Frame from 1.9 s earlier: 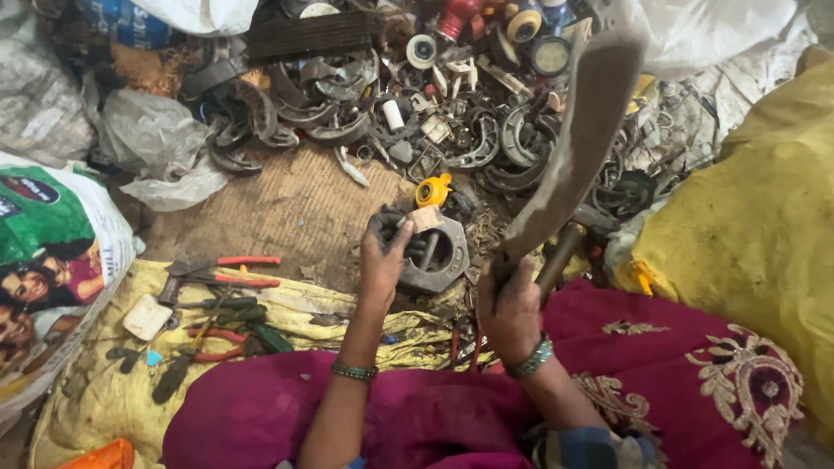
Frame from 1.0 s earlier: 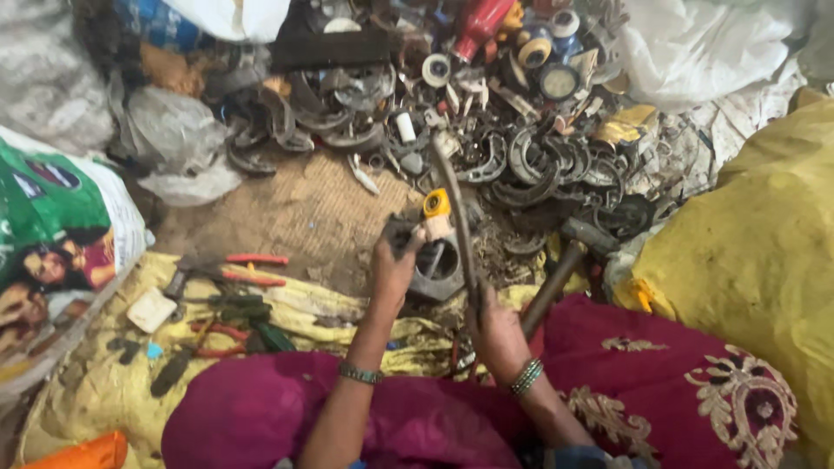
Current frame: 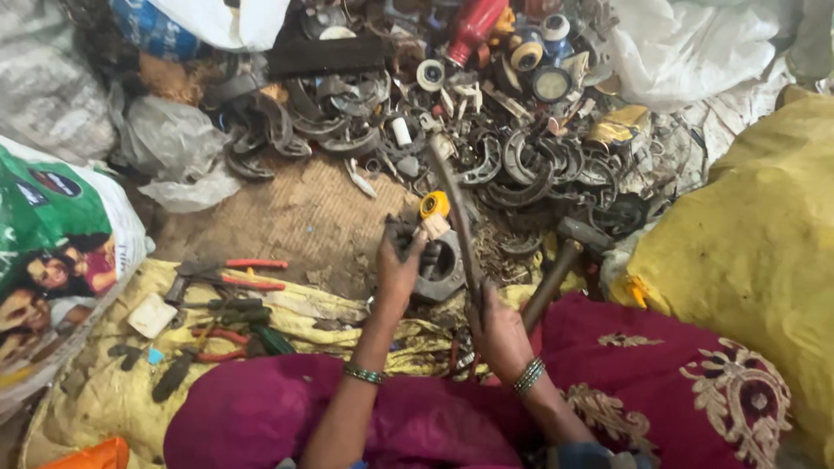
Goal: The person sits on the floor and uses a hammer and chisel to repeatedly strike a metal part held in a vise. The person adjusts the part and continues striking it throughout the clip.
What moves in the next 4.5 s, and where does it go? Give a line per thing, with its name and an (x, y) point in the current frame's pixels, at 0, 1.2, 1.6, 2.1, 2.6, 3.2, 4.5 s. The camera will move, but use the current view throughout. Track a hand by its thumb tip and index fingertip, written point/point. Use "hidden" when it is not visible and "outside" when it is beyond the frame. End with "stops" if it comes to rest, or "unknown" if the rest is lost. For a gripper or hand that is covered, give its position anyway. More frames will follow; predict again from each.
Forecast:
large curved machete: (461, 234) (505, 206) (470, 228) (457, 255) (447, 246) (457, 253) (413, 250)
dark metal part with beige end: (421, 231) (410, 228) (404, 226) (401, 227) (408, 232) (410, 234) (381, 224)
left hand: (421, 236)/(414, 235) (405, 230)/(401, 227) (395, 227)/(395, 224) (391, 228)/(390, 226) (411, 233)/(405, 223) (410, 236)/(405, 230) (383, 217)/(372, 211)
right hand: (471, 305)/(481, 280) (487, 302)/(499, 285) (476, 303)/(486, 283) (463, 311)/(476, 287) (454, 303)/(468, 284) (475, 317)/(482, 313) (401, 296)/(415, 295)

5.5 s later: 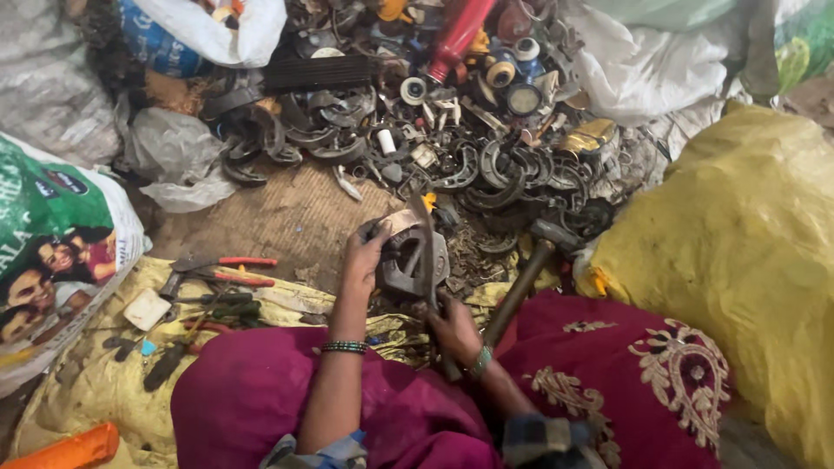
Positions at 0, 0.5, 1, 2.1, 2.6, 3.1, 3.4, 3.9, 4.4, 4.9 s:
large curved machete: (430, 267) (486, 241) (548, 230) (609, 221) (545, 200) (500, 213) (449, 253) (464, 249) (434, 264) (430, 255)
dark metal part with beige end: (390, 225) (398, 222) (408, 226) (410, 227) (409, 228) (408, 226) (409, 228) (381, 227) (383, 229) (390, 228)
left hand: (389, 221)/(391, 216) (395, 214)/(403, 223) (404, 219)/(407, 221) (408, 219)/(407, 220) (407, 217)/(403, 219) (401, 216)/(399, 226) (399, 216)/(395, 221) (370, 223)/(380, 225) (376, 223)/(385, 230) (382, 220)/(385, 230)
right hand: (421, 305)/(425, 295) (463, 304)/(471, 287) (484, 305)/(489, 295) (505, 289)/(505, 283) (496, 284)/(500, 274) (480, 280)/(481, 275) (452, 286)/(458, 279) (452, 289)/(459, 278) (435, 315)/(444, 300) (448, 303)/(452, 289)

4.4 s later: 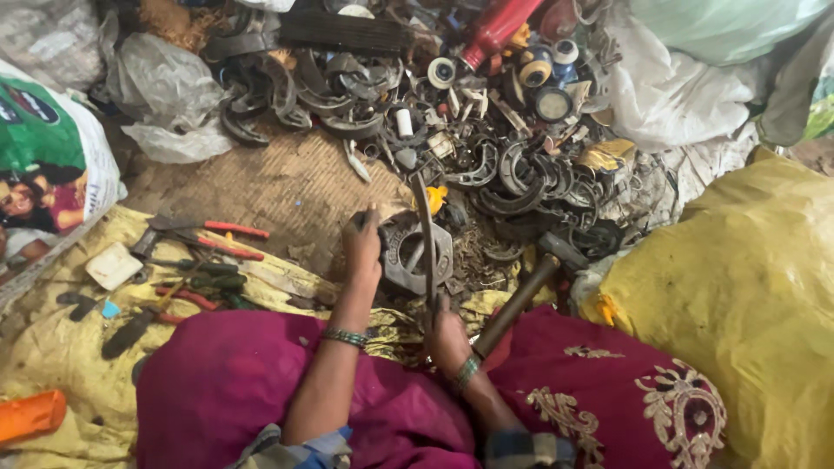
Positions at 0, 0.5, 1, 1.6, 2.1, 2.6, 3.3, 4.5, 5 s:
large curved machete: (430, 258) (428, 249) (459, 245) (432, 252) (451, 250) (453, 247) (436, 254) (648, 283) (596, 200)
dark metal part with beige end: (383, 214) (391, 214) (397, 214) (392, 215) (390, 215) (396, 218) (406, 227) stops
left hand: (377, 206)/(385, 215) (385, 204)/(385, 215) (387, 205)/(387, 216) (388, 206)/(388, 217) (376, 206)/(381, 215) (388, 208)/(391, 212) (400, 220)/(395, 212) (396, 230)/(404, 219) (406, 240)/(406, 220)
right hand: (424, 310)/(434, 296) (439, 301)/(445, 287) (445, 297)/(453, 289) (437, 300)/(447, 293) (432, 294)/(444, 288) (436, 294)/(445, 285) (425, 308)/(436, 294) (516, 297)/(520, 287) (503, 286)/(504, 271)

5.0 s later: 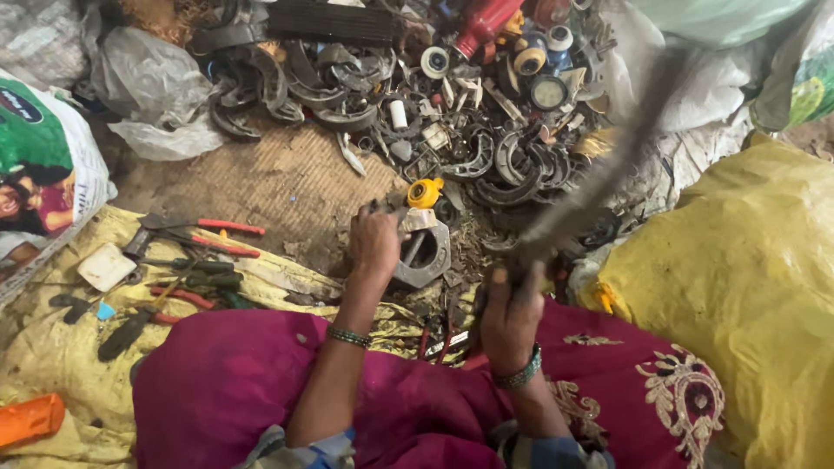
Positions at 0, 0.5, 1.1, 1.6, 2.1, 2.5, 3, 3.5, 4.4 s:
large curved machete: (593, 189) (519, 208) (554, 191) (527, 220) (471, 238) (624, 287) (658, 268) (635, 189) (456, 248)
left hand: (403, 233)/(402, 213) (395, 225)/(399, 219) (394, 227)/(399, 220) (393, 220)/(397, 220) stops
right hand: (501, 277)/(502, 262) (486, 276)/(486, 270) (506, 271)/(508, 263) (497, 269)/(508, 262) (456, 280)/(459, 280) (496, 266)/(498, 260) (532, 272)/(533, 263) (538, 263)/(532, 253) (475, 285)/(476, 276)

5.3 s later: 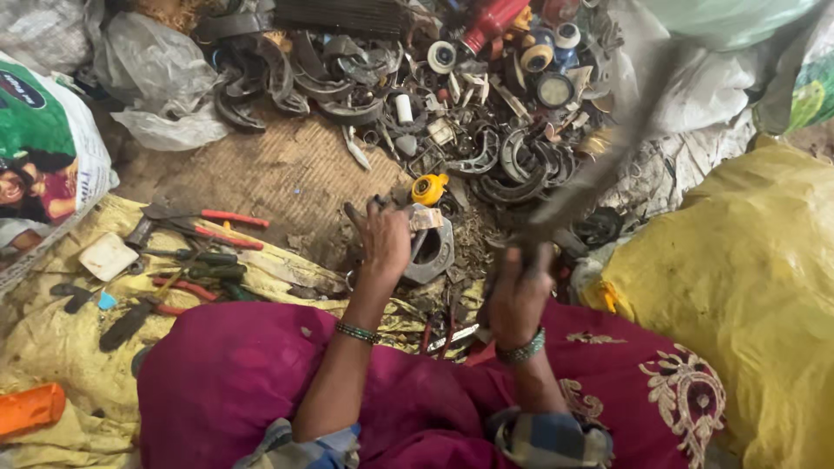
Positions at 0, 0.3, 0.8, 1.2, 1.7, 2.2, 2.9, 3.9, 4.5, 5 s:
large curved machete: (593, 180) (456, 239) (508, 214) (653, 195) (501, 210) (456, 249) (458, 245) (597, 242) (645, 296) (657, 233)
right hand: (512, 258)/(514, 247) (449, 269)/(460, 257) (471, 262)/(476, 257) (520, 257)/(521, 251) (477, 261)/(481, 258) (454, 275)/(459, 272) (452, 286)/(457, 281) (482, 265)/(484, 261) (507, 262)/(507, 256) (545, 261)/(539, 254)

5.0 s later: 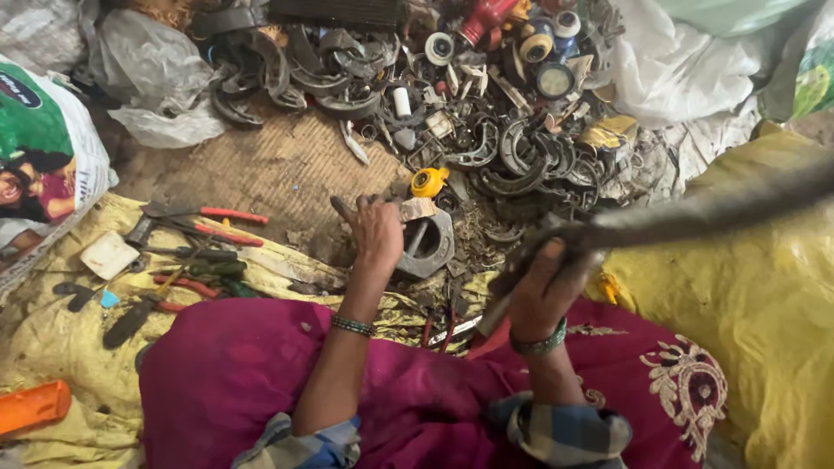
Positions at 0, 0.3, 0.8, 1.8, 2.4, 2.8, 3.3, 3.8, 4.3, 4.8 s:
large curved machete: (658, 224) (473, 245) (510, 213) (628, 166) (555, 174) (452, 229) (562, 182) (440, 234) (630, 285) (660, 243)
left hand: (389, 212)/(393, 220) (392, 211)/(394, 214) (393, 207)/(395, 214) (390, 212)/(394, 221) (389, 212)/(392, 219) (380, 217)/(384, 223) (409, 214)/(412, 196) (404, 212)/(406, 209) stops
right hand: (545, 254)/(540, 247) (458, 270)/(465, 269) (476, 258)/(476, 256) (533, 241)/(534, 234) (507, 247)/(507, 244) (455, 270)/(460, 262) (500, 254)/(499, 247) (460, 276)/(462, 271) (510, 270)/(499, 264) (507, 272)/(506, 260)

